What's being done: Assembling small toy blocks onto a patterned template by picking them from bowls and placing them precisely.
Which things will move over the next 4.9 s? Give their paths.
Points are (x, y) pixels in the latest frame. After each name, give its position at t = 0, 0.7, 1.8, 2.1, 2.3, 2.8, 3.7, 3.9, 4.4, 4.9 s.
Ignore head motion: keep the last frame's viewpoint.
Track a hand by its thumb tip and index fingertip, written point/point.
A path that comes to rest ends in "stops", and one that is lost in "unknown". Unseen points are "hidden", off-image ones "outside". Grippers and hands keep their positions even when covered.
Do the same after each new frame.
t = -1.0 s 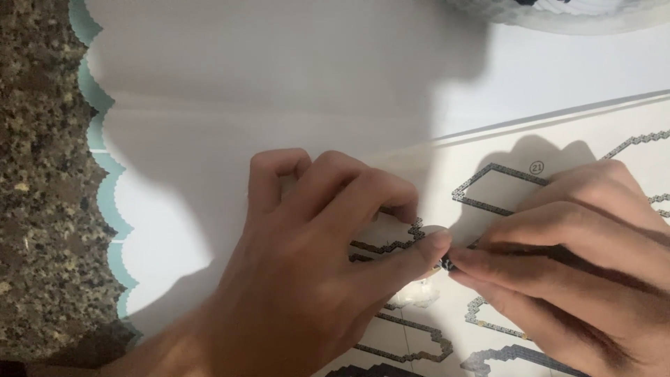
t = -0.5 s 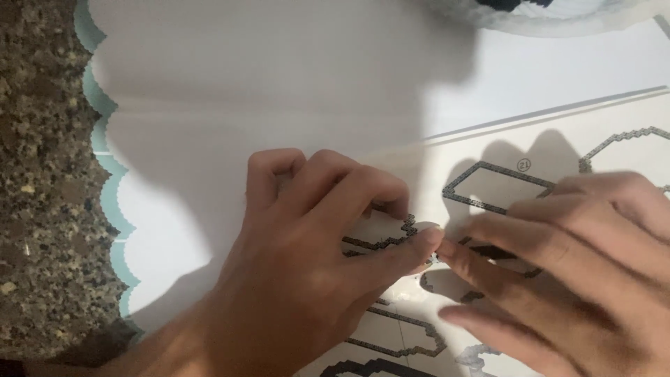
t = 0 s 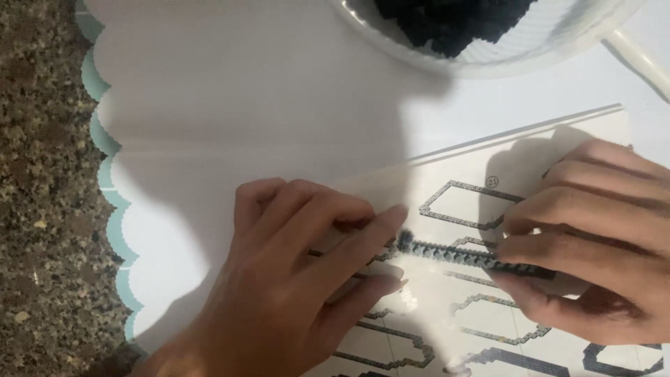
patterned paper template sheet: (500, 281) (513, 280) (520, 264) stops
long strip of assembled black blocks: (476, 258) (486, 265) (473, 265) (473, 265) (473, 265) (473, 265) (443, 283) (445, 282) (498, 286) (499, 275)
left hand: (399, 271)/(400, 218) (440, 350)/(377, 253) (443, 318)/(475, 280) (432, 307)/(460, 266) (461, 344)/(464, 281) (447, 334)/(428, 277) (425, 274)/(406, 284) (424, 290)/(417, 287) (478, 367)/(480, 292) (468, 364)/(473, 302)
right hand: (486, 277)/(500, 257) (503, 274)/(509, 255) (655, 177)/(594, 206) outside outside outside (567, 231)/(558, 229) (558, 231)/(551, 228) (541, 295)/(523, 239) (535, 291)/(521, 232)

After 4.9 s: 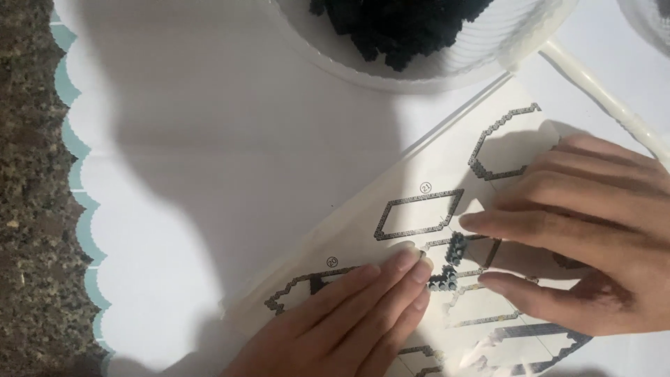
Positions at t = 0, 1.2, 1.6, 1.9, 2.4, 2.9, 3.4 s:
small black block: (455, 247) (470, 252) stops
left hand: (405, 351)/(420, 294) (397, 327)/(423, 266) (405, 327)/(424, 267) (406, 322)/(424, 268) (421, 352)/(423, 271) (414, 336)/(422, 273) (407, 324)/(423, 273)
right hand: (477, 283)/(462, 226) (470, 285)/(472, 232) (473, 278)/(469, 236) (471, 279)/(471, 239) (474, 276)/(469, 239) stops

